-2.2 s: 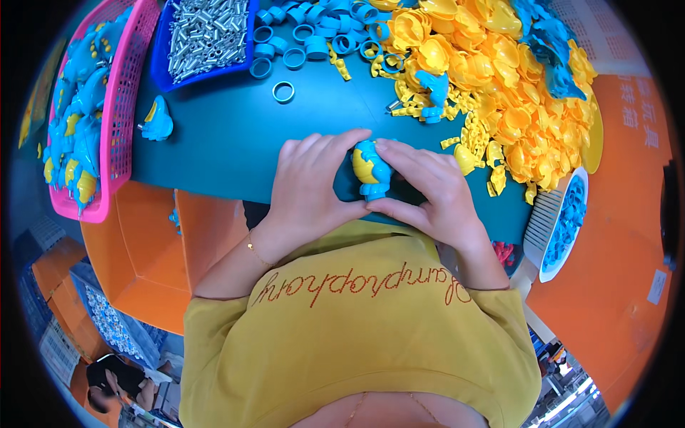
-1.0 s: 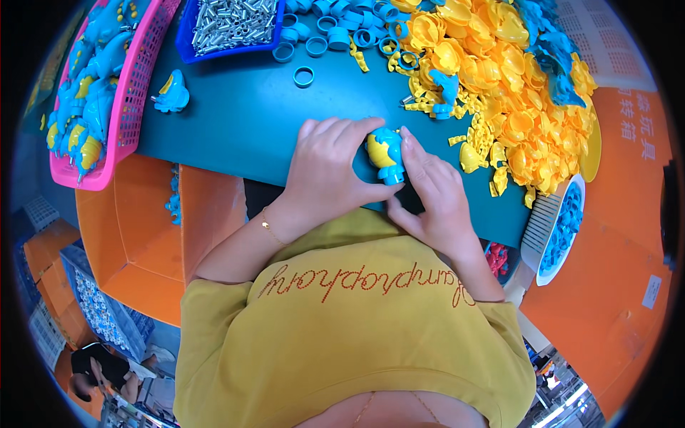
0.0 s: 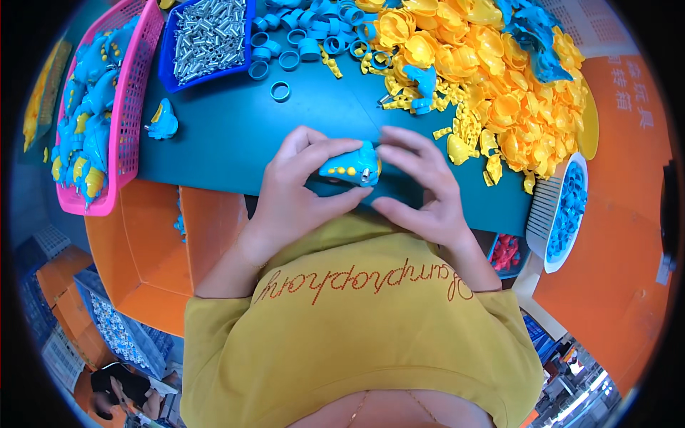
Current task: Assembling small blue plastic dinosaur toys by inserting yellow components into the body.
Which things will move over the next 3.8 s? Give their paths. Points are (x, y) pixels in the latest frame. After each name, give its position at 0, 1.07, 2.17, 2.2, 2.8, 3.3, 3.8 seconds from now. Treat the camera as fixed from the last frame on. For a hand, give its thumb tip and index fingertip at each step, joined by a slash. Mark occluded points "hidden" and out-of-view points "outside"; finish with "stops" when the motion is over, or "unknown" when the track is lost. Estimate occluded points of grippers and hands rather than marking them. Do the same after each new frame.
blue and yellow dinosaur toy: (351, 168) (335, 161) (326, 157) (330, 158) hidden hidden hidden
blue dinosaur body half with yellow spikes and pin: (163, 122) (163, 122) (163, 122) (163, 122) (163, 122) (199, 125) (374, 162)
left hand: (362, 192)/(358, 145) (360, 172)/(342, 133) (349, 167)/(334, 137) (349, 166)/(334, 136) unknown
right hand: (375, 199)/(375, 150) (392, 125)/(399, 95) (353, 192)/(352, 149) (356, 190)/(356, 146) (365, 183)/(361, 156) (387, 168)/(386, 150) (459, 88)/(461, 78)

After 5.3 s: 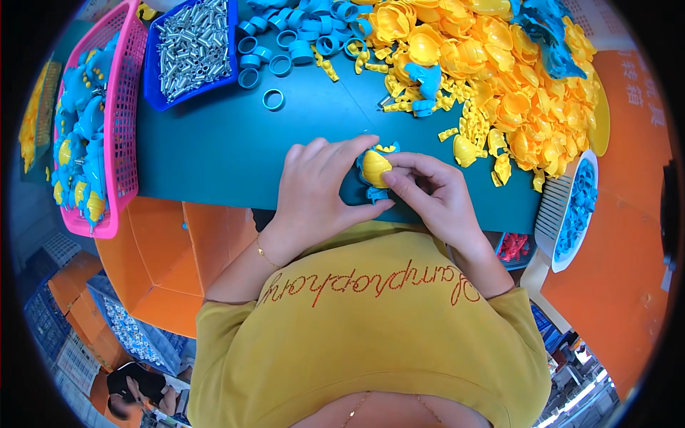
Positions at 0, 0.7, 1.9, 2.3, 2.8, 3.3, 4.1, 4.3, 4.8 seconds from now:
blue dinosaur body half with yellow spikes and pin: (377, 171) (373, 173) (380, 170) (379, 178) (377, 177) (377, 176) (382, 171) (380, 185) (374, 183)
blue dinosaur body cover half: hidden hidden (431, 105) (384, 173) (381, 170) (381, 171) (391, 160) (384, 166) (375, 173)
yellow belly shell: (376, 168) (365, 168) (362, 172) (365, 172) (366, 172) (367, 171) (375, 167) (379, 184) hidden
left hand: (382, 201)/(377, 142) (379, 199)/(372, 140) (371, 206)/(371, 139) (367, 207)/(375, 138) (368, 207)/(376, 138) (373, 205)/(373, 136) (382, 206)/(359, 127) (381, 215)/(375, 148) (381, 204)/(373, 158)
right hand: (386, 180)/(379, 162) (371, 180)/(367, 160) (417, 153)/(430, 77) (383, 217)/(378, 153) (387, 214)/(382, 149) (395, 205)/(385, 155) (382, 196)/(397, 148) (383, 212)/(395, 158) (381, 201)/(379, 158)

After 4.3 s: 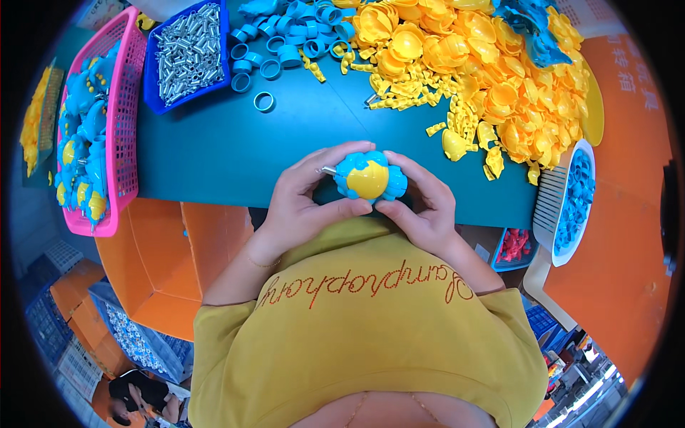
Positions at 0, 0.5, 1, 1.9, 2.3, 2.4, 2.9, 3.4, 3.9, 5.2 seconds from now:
blue dinosaur body half: hidden hidden hidden hidden hidden hidden hidden outside (279, 61) (327, 183)
blue dinosaur body half: hidden hidden hidden hidden hidden hidden hidden outside outside (359, 131)
small metal pin: (371, 98) (371, 98) (371, 98) (371, 98) (371, 98) (371, 98) (371, 98) (371, 98) (371, 98) (365, 172)
left hand: (370, 210)/(362, 144) (372, 200)/(362, 154) (361, 195)/(363, 168) (144, 100)/(128, 81) outside outside outside outside (301, 61)/(323, 18) (323, 201)/(337, 179)
right hand: (374, 208)/(383, 154) (371, 197)/(366, 154) (374, 187)/(369, 166) (370, 187)/(366, 155) (364, 192)/(361, 170) (367, 191)/(362, 171) (360, 190)/(354, 174) (356, 194)/(351, 180) (371, 178)/(366, 164) (374, 181)/(368, 171)

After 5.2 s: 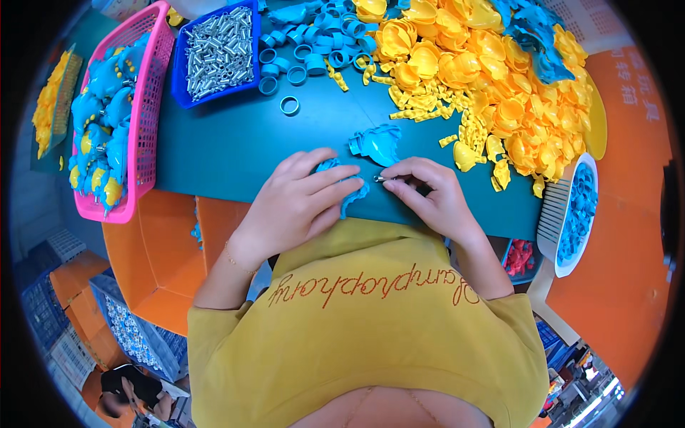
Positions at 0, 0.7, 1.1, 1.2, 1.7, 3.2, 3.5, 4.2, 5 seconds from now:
blue dinosaur body half: (345, 186) (359, 193) (358, 192) (357, 193) (344, 199) (361, 191) stops
small metal pin: (380, 179) (370, 174) (373, 170) (372, 169) (362, 177) (354, 164) stops
yellow spike strip: hidden hidden (399, 114) (399, 114) hidden (393, 215) (390, 223) (368, 179) (366, 179)
left hand: (340, 203)/(355, 183) (364, 222)/(362, 178) (369, 220)/(362, 173) (370, 219)/(360, 170) (358, 221)/(350, 169) (355, 209)/(364, 199) unknown
right hand: (388, 187)/(384, 177) (380, 182)/(373, 170) (419, 144)/(410, 130) (416, 127)/(410, 113) (410, 127)/(400, 117) (401, 233)/(399, 219) (398, 232)/(397, 222) (378, 190)/(377, 180) (387, 200)/(376, 185)

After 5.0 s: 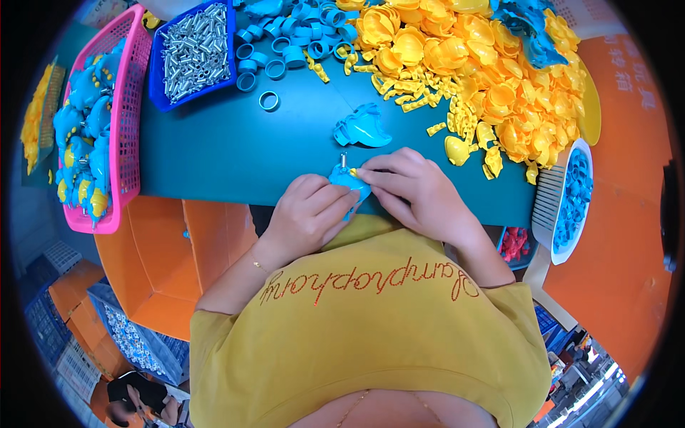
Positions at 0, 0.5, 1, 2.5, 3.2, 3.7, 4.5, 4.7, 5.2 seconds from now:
blue dinosaur body half: (349, 186) (195, 141) (187, 137) stops
blue dinosaur body half: (363, 127) (363, 127) (358, 142) (349, 168) (354, 169) (350, 169) (367, 168) stops
small metal pin: (344, 159) (255, 138) (174, 125) stops
yellow spike strip: (354, 172) (198, 122) (190, 122) stops
yellow spike strip: hidden (410, 106) (401, 134) (357, 149) (362, 156) (358, 156) (375, 157) stops
handful of metal pins: hidden hidden hidden hidden hidden (204, 65) (374, 104) stops
left hand: (343, 211)/(351, 195) (209, 147)/(197, 122) (341, 177)/(357, 160) (362, 205)/(360, 184) (361, 198)/(358, 186) (362, 198)/(360, 185) (366, 204)/(369, 187) (363, 203)/(369, 187) (359, 200)/(369, 185)
right hand: (377, 192)/(365, 178) (423, 115)/(420, 101) (405, 154)/(403, 136) (361, 160)/(362, 150) (203, 73)/(197, 49) (200, 79)/(210, 62) (382, 109)/(384, 97) (393, 119)/(396, 111) (383, 133)/(384, 126)

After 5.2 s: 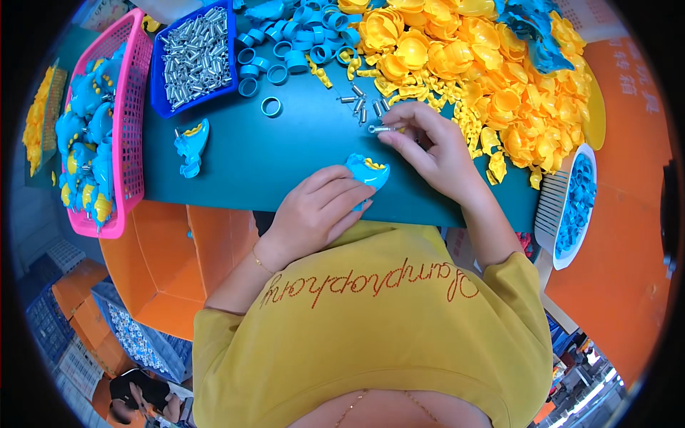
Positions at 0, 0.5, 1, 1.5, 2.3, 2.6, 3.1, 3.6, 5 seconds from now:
blue dinosaur body half: (367, 173) (368, 175) (369, 176) (244, 153) (214, 147) stops
yellow spike strip: (375, 164) (377, 168) (379, 170) (246, 141) (219, 133) stops
small metal pin: (379, 128) (365, 156) (291, 142) (228, 135) (213, 126) (205, 121) stops
yellow spike strip: hidden hidden hidden hidden (431, 152) (417, 145) (411, 150) (423, 146) (362, 158)
blue dinosaur body half: hidden hidden hidden (271, 10) (271, 10) (271, 10) (278, 10) (287, 10) (361, 176)
left hand: (361, 206)/(370, 191) (360, 208)/(369, 195) (358, 209)/(368, 197) (253, 181)/(253, 169) (306, 67)/(308, 43) (385, 73)/(394, 51) (291, 6)/outside (306, 20)/outside (361, 214)/(358, 196)
right hand: (384, 139)/(385, 132) (377, 160)/(373, 154) (385, 163)/(367, 158) (436, 145)/(429, 130) (431, 157)/(428, 144) (416, 154)/(418, 137) (411, 158)/(414, 146) (420, 161)/(425, 144) (373, 166)/(367, 156)

